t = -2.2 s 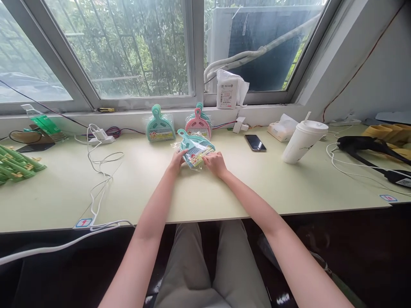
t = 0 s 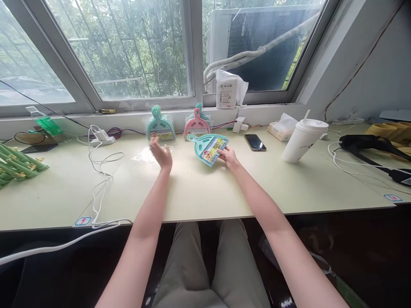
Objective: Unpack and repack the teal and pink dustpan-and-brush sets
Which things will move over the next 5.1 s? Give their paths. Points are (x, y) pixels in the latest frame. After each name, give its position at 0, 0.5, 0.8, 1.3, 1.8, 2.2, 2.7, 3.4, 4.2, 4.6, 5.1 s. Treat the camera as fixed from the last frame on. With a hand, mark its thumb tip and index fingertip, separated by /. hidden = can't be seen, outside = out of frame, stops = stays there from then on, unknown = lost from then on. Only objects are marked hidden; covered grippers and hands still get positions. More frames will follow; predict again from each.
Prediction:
teal dustpan: (209, 148) (198, 154) (197, 155) (207, 165) (198, 159) (195, 163) (196, 164) (223, 167) (220, 168) (213, 160) (196, 150)
teal hand brush: (207, 146) (196, 152) (196, 154) (206, 162) (218, 164) (226, 165) (229, 167) (223, 165) (221, 166) (212, 158) (195, 149)
colorful label card: (215, 151) (209, 157) (227, 149) (239, 149) (239, 149) (239, 149) (239, 149) (239, 149) (239, 149) (239, 149) (219, 155)
left hand: (168, 145)/(158, 137) (186, 146)/(191, 152) (187, 145)/(192, 151) (202, 150)/(205, 158) (190, 150)/(188, 159) (183, 153)/(184, 157) (184, 156)/(183, 158) (204, 164)/(208, 161) (199, 162)/(205, 162) (208, 152)/(209, 151) (186, 149)/(187, 149)
right hand: (217, 151)/(219, 147) (211, 159)/(211, 160) (231, 146)/(225, 153) (208, 152)/(209, 156) unknown

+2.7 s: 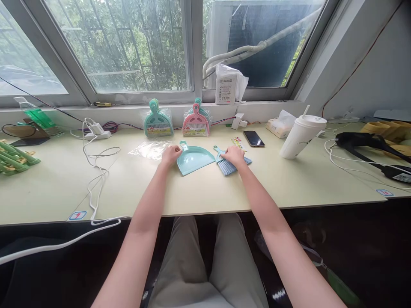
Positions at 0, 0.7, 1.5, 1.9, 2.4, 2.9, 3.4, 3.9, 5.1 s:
teal dustpan: (194, 159) (221, 162) (219, 163) (211, 155) (194, 145) (193, 144) (195, 146) (196, 146) (201, 142)
teal hand brush: (227, 163) (221, 160) (219, 161) (210, 153) (193, 144) (191, 144) (194, 145) (196, 146) (200, 140)
colorful label card: (238, 144) (238, 144) (238, 144) (238, 144) (218, 150) (220, 156) (223, 156) (222, 155) (209, 143)
left hand: (182, 151)/(181, 153) (203, 159)/(207, 156) (198, 157)/(204, 158) (207, 147)/(208, 146) (185, 144)/(186, 144) (183, 143)/(183, 144) (189, 146)/(186, 145) (190, 146)/(188, 145) (203, 147)/(194, 143)
right hand: (222, 155)/(226, 154) (212, 156)/(213, 155) (211, 158)/(212, 156) (213, 142)/(213, 144) (230, 155)/(222, 153) (217, 155)/(214, 151) (221, 154)/(220, 152) (223, 150)/(224, 151) (206, 147)/(206, 139)

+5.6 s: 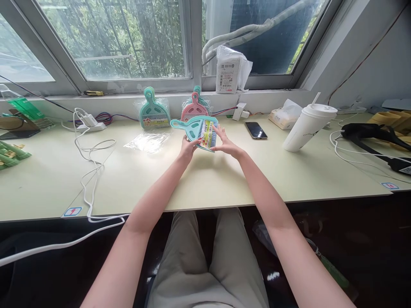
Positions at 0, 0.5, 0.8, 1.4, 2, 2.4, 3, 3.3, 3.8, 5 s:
teal dustpan: (201, 133) (207, 135) (208, 134) (207, 135) (207, 135) (206, 136) (209, 137) (208, 140) (205, 144) (205, 130)
teal hand brush: (199, 131) (205, 133) (206, 133) (205, 133) (205, 134) (204, 134) (207, 135) (205, 139) (202, 143) (202, 128)
clear plastic bag: (148, 142) (148, 142) (148, 142) (148, 142) (148, 142) (148, 142) (147, 142) (163, 140) (164, 138) (195, 113)
colorful label card: (207, 134) (212, 138) (213, 137) (211, 138) (212, 139) (211, 139) (215, 138) (212, 142) (210, 144) (208, 134)
left hand: (202, 141)/(194, 134) (205, 144)/(199, 134) (205, 143)/(201, 133) (205, 143)/(202, 131) (205, 143)/(202, 134) (206, 144)/(203, 133) (169, 147)/(173, 143) (170, 142)/(174, 144) (169, 142)/(172, 142) (188, 125)/(192, 124)
right hand: (208, 150)/(212, 126) (214, 136)/(214, 132) (214, 138)/(213, 136) (214, 139)/(212, 135) (213, 140)/(212, 136) (214, 139)/(212, 137) (216, 139)/(216, 137) (215, 142)/(214, 140) (212, 145)/(211, 142) (210, 135)/(211, 134)

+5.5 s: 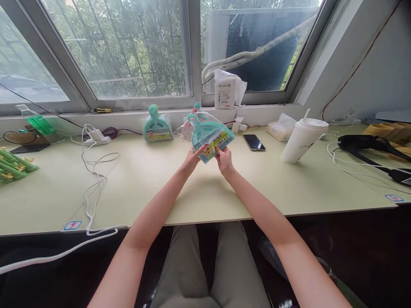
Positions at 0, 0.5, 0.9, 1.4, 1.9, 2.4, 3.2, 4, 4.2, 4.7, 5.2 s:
teal dustpan: (211, 138) (213, 141) (211, 143) (210, 145) (211, 144) (202, 150) (196, 153) (210, 141) (213, 139) (208, 139) (212, 136)
teal hand brush: (209, 136) (212, 140) (209, 141) (209, 143) (209, 142) (200, 148) (194, 152) (208, 139) (211, 138) (206, 138) (210, 135)
clear plastic bag: (202, 129) (203, 134) (200, 136) (200, 138) (200, 137) (193, 146) (189, 151) (203, 136) (208, 136) (208, 140) (211, 139)
colorful label card: (215, 145) (217, 147) (214, 148) (214, 149) (215, 149) (210, 150) (207, 148) (214, 147) (216, 145) (213, 146) (216, 144)
left hand: (204, 146)/(206, 141) (206, 153)/(194, 136) (200, 155)/(206, 149) (203, 155)/(208, 156) (202, 155)/(209, 151) (203, 155)/(207, 144) (203, 156)/(207, 142) (204, 146)/(203, 144) (215, 156)/(215, 150) (204, 147)/(209, 144) (206, 149)/(205, 138)
right hand: (215, 145)/(216, 143) (216, 147)/(223, 145) (213, 149)/(220, 146) (212, 149)/(219, 146) (213, 149)/(220, 146) (205, 152)/(211, 147) (203, 154)/(207, 147) (214, 145)/(218, 143) (218, 145)/(221, 143) (213, 145)/(216, 142) (217, 144)/(220, 140)

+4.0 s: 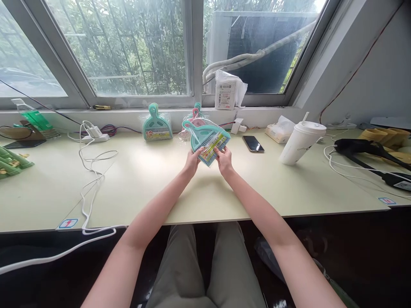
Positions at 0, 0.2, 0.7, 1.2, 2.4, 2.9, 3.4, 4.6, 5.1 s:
teal dustpan: (209, 141) (213, 140) (208, 139) (212, 137) (214, 137) (209, 142) (201, 143) (206, 146) (211, 141)
teal hand brush: (207, 139) (211, 138) (206, 138) (210, 135) (212, 136) (207, 140) (199, 141) (205, 144) (211, 139)
clear plastic bag: (204, 136) (208, 136) (208, 140) (212, 138) (214, 139) (208, 142) (200, 143) (206, 146) (211, 140)
colorful label card: (213, 147) (216, 145) (212, 146) (216, 144) (217, 144) (212, 148) (202, 148) (208, 152) (211, 148)
left hand: (203, 146)/(203, 144) (214, 156)/(214, 150) (204, 148)/(209, 145) (206, 149)/(205, 138) (208, 153)/(205, 146) (201, 153)/(199, 145) (189, 152)/(192, 148) (198, 162)/(201, 153) (202, 154)/(196, 140)
right hand: (214, 146)/(217, 144) (217, 145)/(220, 144) (213, 146)/(216, 143) (217, 144)/(220, 141) (218, 145)/(222, 142) (220, 147)/(218, 148) (220, 149)/(218, 147) (224, 146)/(224, 140) (227, 148)/(226, 146)

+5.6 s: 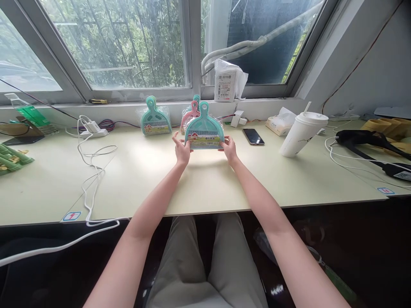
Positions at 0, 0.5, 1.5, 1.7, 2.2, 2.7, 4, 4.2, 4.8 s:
teal dustpan: (204, 132) (200, 132) (153, 123) stops
teal hand brush: (204, 129) (200, 129) (152, 121) stops
clear plastic bag: (204, 131) (200, 131) (152, 123) stops
colorful label card: (204, 139) (200, 140) (153, 131) stops
pink dustpan-and-brush set: (190, 118) (190, 118) (190, 118) (190, 118) (190, 118) (192, 122) (202, 150) (200, 151) (186, 137)
colorful label card of pink set: hidden hidden (192, 130) (192, 130) (192, 130) (193, 132) (205, 163) (204, 164) (206, 173)
left hand: (189, 141)/(182, 132) (185, 143)/(186, 140) (140, 134)/(137, 129) (142, 133)/(141, 131) (140, 131)/(135, 126) (135, 129)/(131, 125) (197, 145)/(200, 145) (191, 144)/(194, 143) (174, 137)/(177, 134)
right hand: (220, 140)/(221, 139) (213, 142)/(217, 138) (167, 132)/(166, 120) (169, 131)/(169, 118) (170, 124)/(170, 115) (206, 132)/(209, 131) (214, 140)/(213, 142) (215, 141)/(217, 136) (208, 158)/(206, 155)

